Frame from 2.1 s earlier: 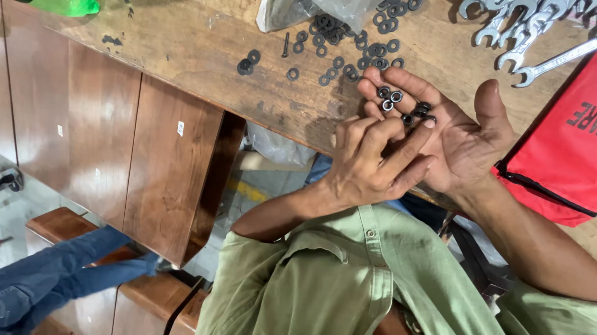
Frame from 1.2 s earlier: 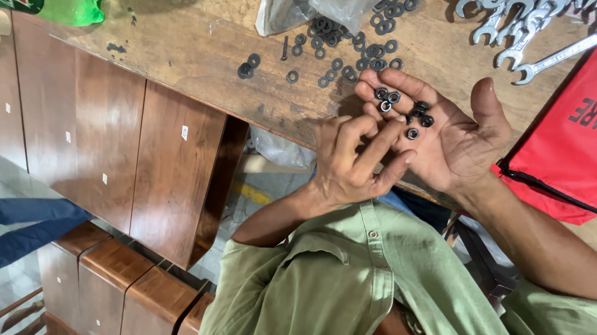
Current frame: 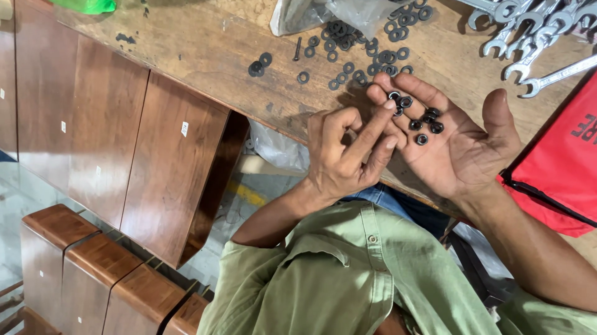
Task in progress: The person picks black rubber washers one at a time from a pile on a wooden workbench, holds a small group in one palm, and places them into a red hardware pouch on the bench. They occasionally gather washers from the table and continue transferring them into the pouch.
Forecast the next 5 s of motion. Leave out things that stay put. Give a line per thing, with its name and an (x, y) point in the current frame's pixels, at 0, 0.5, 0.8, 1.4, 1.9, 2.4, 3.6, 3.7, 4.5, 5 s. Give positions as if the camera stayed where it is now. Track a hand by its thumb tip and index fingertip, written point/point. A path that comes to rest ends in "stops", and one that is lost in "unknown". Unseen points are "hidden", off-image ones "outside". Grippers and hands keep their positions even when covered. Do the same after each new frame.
handful of black nuts: (417, 116) (416, 117) (418, 116) (413, 111) (418, 121) (423, 114) (569, 212) (585, 194) outside hidden
red hardware pouch: (564, 163) (564, 163) (564, 163) (564, 163) (564, 163) (564, 163) outside outside outside outside
left hand: (395, 138)/(391, 102) (406, 140)/(402, 105) (414, 155)/(412, 121) (442, 164)/(441, 118) (441, 181)/(440, 144) (413, 192)/(418, 166) (556, 149)/(564, 133) (573, 145)/(588, 127) outside outside
right hand: (508, 90)/(400, 81) (504, 90)/(396, 84) (510, 89)/(398, 83) (506, 92)/(395, 87) (505, 96)/(392, 87) (524, 83)/(402, 75) outside/(578, 175) outside outside outside

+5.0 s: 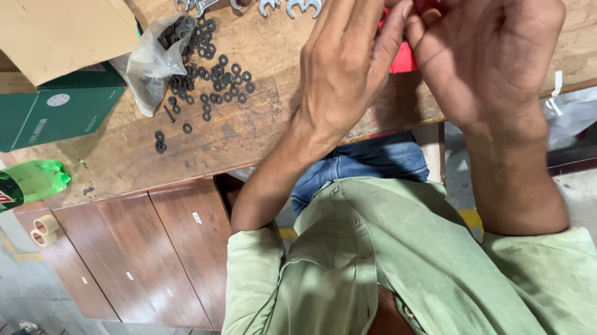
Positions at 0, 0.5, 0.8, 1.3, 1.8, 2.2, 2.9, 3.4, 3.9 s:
red hardware pouch: (403, 39) (399, 44) (388, 52) (396, 44) (396, 49) (408, 57) outside hidden hidden
left hand: (403, 13)/outside (389, 85)/(382, 71) (356, 135)/(345, 87) (374, 127)/(362, 103) (369, 122)/(360, 116) (360, 121)/(353, 117) (358, 125)/(362, 101) (367, 130)/(365, 106) (356, 112)/(356, 91)
right hand: outside/(464, 10) (422, 117)/(414, 95) (365, 119)/(354, 89) (383, 112)/(380, 107) (388, 112)/(383, 101) (453, 99)/(450, 75) outside unknown

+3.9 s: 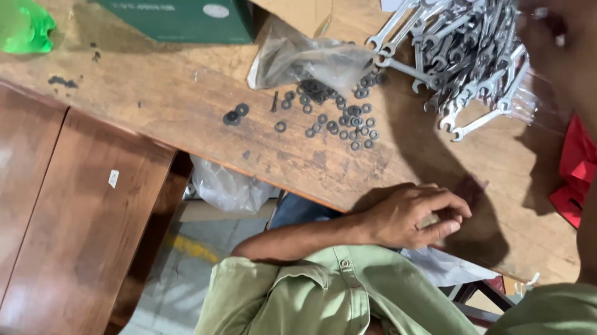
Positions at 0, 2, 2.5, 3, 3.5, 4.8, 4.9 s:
red hardware pouch: hidden hidden hidden (561, 204) (441, 181) (435, 199) (437, 194)
left hand: (458, 228)/(466, 215) (367, 176)/(365, 167) (374, 173)/(371, 165) (375, 173)/(374, 167) (399, 210)/(410, 201) (446, 229)/(449, 220) (450, 226)/(451, 216)

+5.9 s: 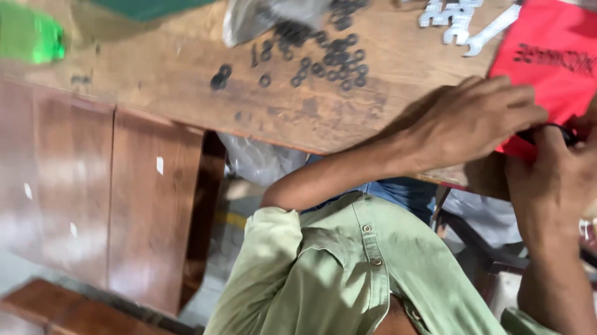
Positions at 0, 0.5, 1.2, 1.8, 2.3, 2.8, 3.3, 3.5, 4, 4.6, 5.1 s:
red hardware pouch: (548, 70) (479, 71) (414, 79) stops
left hand: (520, 128)/(544, 112) (345, 50)/(355, 26) unknown
right hand: (525, 159)/(538, 141) (482, 91)/(486, 75) (334, 45)/(326, 28) (361, 28)/(344, 18) (336, 43)/(334, 33) (321, 31)/(306, 28) (323, 39)/(308, 35) (319, 38)/(309, 32) (339, 35)/(321, 27) (350, 7)/(339, 9) (307, 72)/(288, 67)

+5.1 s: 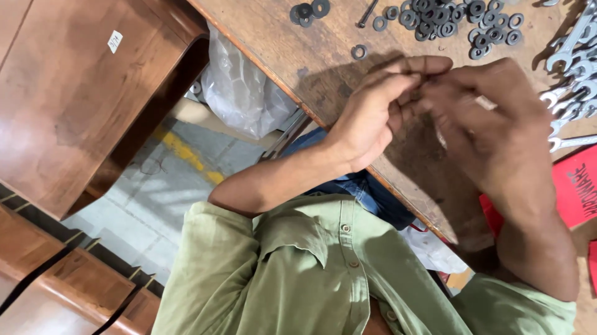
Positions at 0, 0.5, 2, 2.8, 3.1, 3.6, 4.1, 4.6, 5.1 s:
dark washer: hidden (365, 102) (373, 101) (375, 100) stops
left hand: (409, 77)/(436, 70) (355, 68)/(398, 57) (344, 62)/(399, 53) (341, 60)/(396, 56) (341, 62)/(395, 56) (339, 60)/(397, 49) (340, 62)/(396, 52) (338, 64)/(393, 55) (341, 62)/(401, 51)
right hand: (448, 97)/(442, 80) (441, 32)/(441, 10) (462, 43)/(451, 21) (410, 88)/(416, 72) (471, 71)/(476, 59) (466, 55)/(455, 26) (478, 39)/(467, 18) (463, 37)/(451, 15) (459, 47)/(460, 46)

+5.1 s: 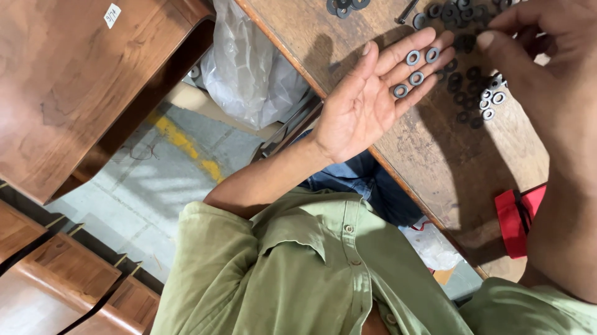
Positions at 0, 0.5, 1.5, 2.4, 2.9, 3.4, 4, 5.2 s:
dark washer: hidden hidden hidden hidden hidden hidden (464, 51) (450, 47)
left hand: (366, 46)/(427, 41) (361, 45)/(421, 54) (366, 44)/(432, 44) (370, 44)/(428, 46) (361, 41)/(431, 28) (360, 44)/(424, 36) (368, 45)/(429, 40) (363, 49)/(429, 33)
right hand: (486, 41)/(487, 40) (432, 82)/(434, 66) (504, 35)/(497, 15) (453, 98)/(447, 83) (528, 68)/(522, 45) (487, 24)/(482, 13) (481, 45)/(483, 36) (538, 31)/(518, 16)

